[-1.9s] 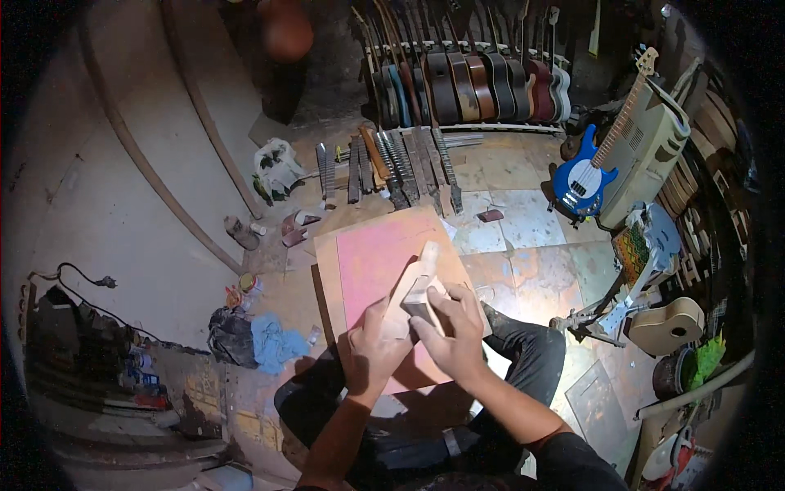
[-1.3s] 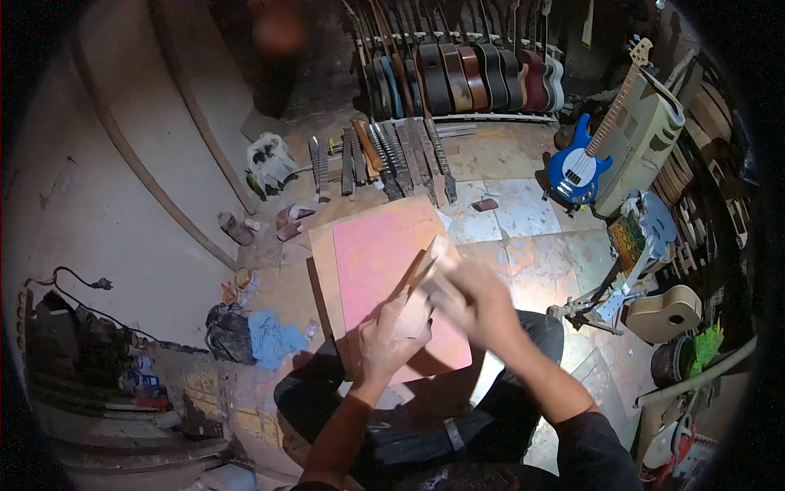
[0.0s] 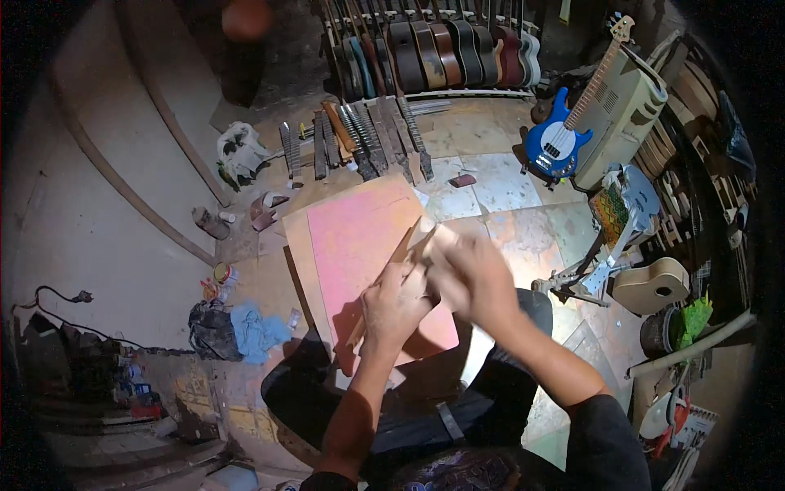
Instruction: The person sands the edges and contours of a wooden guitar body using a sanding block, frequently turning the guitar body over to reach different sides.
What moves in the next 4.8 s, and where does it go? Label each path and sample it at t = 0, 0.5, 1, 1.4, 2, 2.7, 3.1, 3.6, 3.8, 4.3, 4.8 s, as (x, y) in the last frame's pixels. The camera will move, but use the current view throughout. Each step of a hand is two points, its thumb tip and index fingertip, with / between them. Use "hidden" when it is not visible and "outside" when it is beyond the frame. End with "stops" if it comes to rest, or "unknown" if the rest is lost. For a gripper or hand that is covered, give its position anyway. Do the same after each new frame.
unfinished wooden guitar body: (405, 273) (389, 292) (347, 284) (352, 276) (377, 257) (391, 234) (383, 235) (366, 250) (370, 250) (363, 252) (361, 253)
sanding block: (442, 260) (417, 257) (390, 247) (406, 235) (425, 224) (417, 233) (392, 242) (433, 289) (431, 296) (392, 219) (380, 236)
left hand: (429, 280)/(411, 261) (387, 329)/(368, 309) (333, 283)/(309, 276) (326, 284)/(314, 258) (385, 275)/(353, 246) (399, 245)/(383, 229) (392, 245)/(379, 229) (347, 248)/(327, 241) (344, 249)/(323, 237) (367, 261)/(330, 231) (370, 264)/(340, 243)
right hand: (440, 273)/(439, 247) (411, 265)/(415, 247) (387, 254)/(391, 241) (403, 243)/(403, 234) (413, 239)/(422, 220) (407, 244)/(421, 222) (392, 254)/(413, 230) (427, 291)/(439, 277) (424, 300)/(436, 287) (386, 237)/(402, 212) (379, 238)/(385, 214)

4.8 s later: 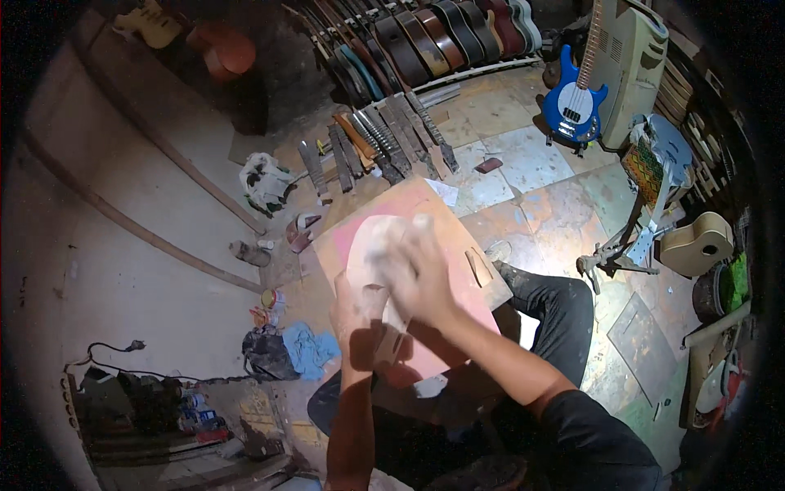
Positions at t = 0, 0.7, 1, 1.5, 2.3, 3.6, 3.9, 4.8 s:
unfinished wooden guitar body: (378, 276) (371, 281) (373, 281) (366, 283) (375, 270) (379, 292) (381, 303) (376, 318)
sanding block: (390, 258) (375, 291) (373, 280) (367, 291) (368, 290) (379, 222) (376, 236) (362, 254)
left hand: (386, 286)/(356, 269) (382, 286)/(349, 281) (380, 287)/(349, 282) (369, 294)/(346, 287) (374, 293)/(342, 285) (366, 287)/(332, 267) (355, 274)/(336, 272) (353, 289)/(328, 283)
right hand: (390, 260)/(391, 235) (385, 262)/(387, 239) (381, 266)/(385, 242) (372, 274)/(374, 253) (376, 274)/(383, 248) (377, 231)/(381, 206) (374, 247)/(381, 221) (364, 268)/(371, 237)

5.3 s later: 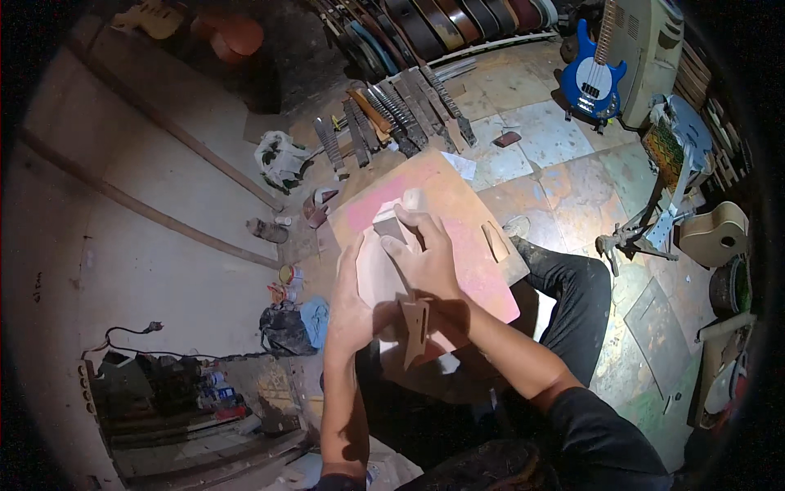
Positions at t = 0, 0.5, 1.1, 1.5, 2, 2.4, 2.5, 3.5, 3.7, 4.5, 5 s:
unfinished wooden guitar body: (389, 282) (396, 278) (388, 281) (395, 289) (395, 289) (402, 267) (401, 264) (428, 259) (425, 250) (425, 250) (419, 257)
sanding block: (390, 228) (398, 227) (396, 208) (397, 229) (398, 218) (420, 201) (422, 199) (469, 176) (493, 192) (494, 212) (496, 214)
left hand: (402, 300)/(360, 236) (407, 305)/(369, 240) (385, 294)/(367, 241) (369, 255)/(353, 255) (391, 296)/(371, 231) (405, 273)/(373, 234) (408, 275)/(380, 237) (427, 319)/(410, 289) (389, 298)/(379, 277) (386, 268)/(369, 255) (369, 264)/(340, 253)
right hand: (386, 256)/(391, 232) (393, 261)/(396, 237) (396, 221)/(404, 195) (393, 244)/(400, 215) (396, 230)/(404, 204) (417, 212)/(422, 187) (420, 210)/(426, 186) (468, 189)/(467, 162) (491, 207)/(488, 175) (490, 228)/(492, 192) (492, 235)/(493, 196)

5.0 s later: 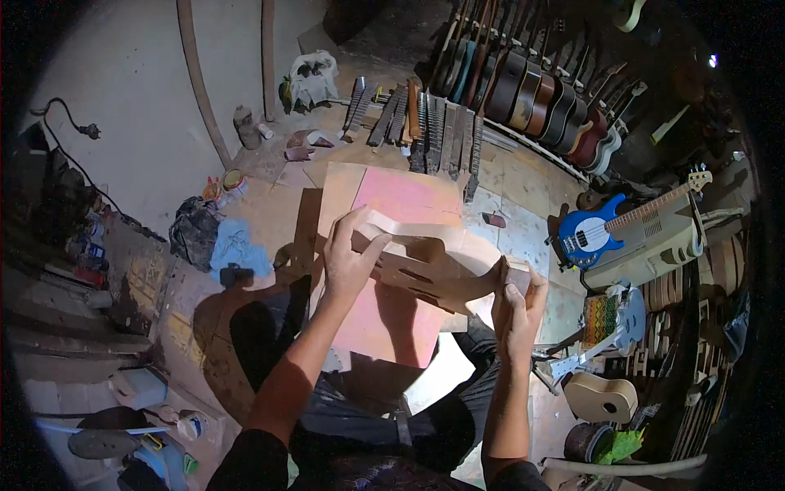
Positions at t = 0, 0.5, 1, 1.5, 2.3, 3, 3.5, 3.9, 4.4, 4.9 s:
unfinished wooden guitar body: (435, 265) (437, 262) (435, 263) (433, 269) (391, 282) (457, 294) (459, 302) (461, 306) (468, 311) (460, 295)
sanding block: (516, 277) (518, 285) (514, 290) (505, 308) (386, 386) (492, 288) (482, 311) (494, 311) (500, 305) (492, 291)
left hand: (379, 237)/(363, 208) (387, 233)/(371, 198) (385, 229)/(373, 199) (399, 245)/(364, 212) (380, 317)/(375, 283) (430, 319)/(452, 280) (449, 326)/(463, 289) (448, 332)/(463, 296) (457, 336)/(466, 298) (448, 319)/(459, 280)
right hand: (505, 290)/(521, 264) (507, 295)/(523, 272) (507, 299)/(523, 276) (493, 317)/(513, 295) (388, 412)/(397, 374) (483, 300)/(500, 279) (481, 320)/(498, 297) (485, 322)/(500, 300) (488, 321)/(500, 298) (479, 303)/(493, 288)

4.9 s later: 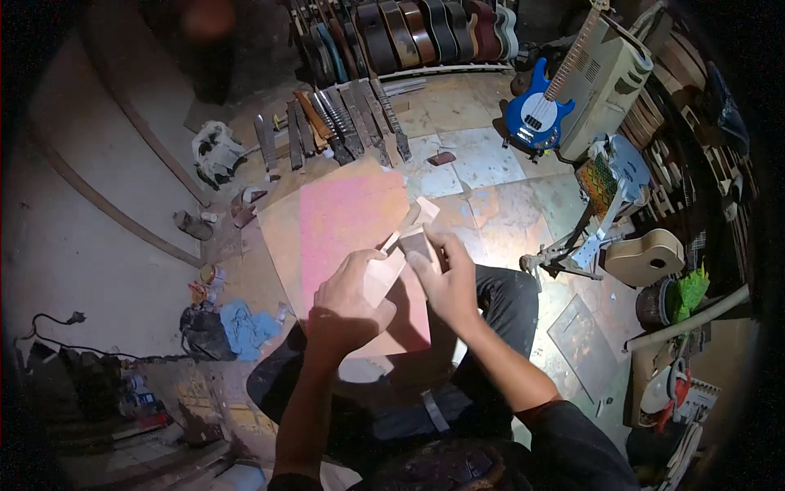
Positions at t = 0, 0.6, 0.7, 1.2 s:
unfinished wooden guitar body: (385, 273) (361, 254) (356, 254) (366, 262)
sanding block: (417, 248) (388, 244) (377, 262) (408, 217)
left hand: (387, 300)/(376, 260) (346, 285)/(346, 238) (342, 285)/(342, 240) (356, 286)/(354, 242)
right hand: (408, 268)/(419, 244) (375, 260)/(393, 237) (374, 262)/(393, 238) (400, 234)/(411, 212)

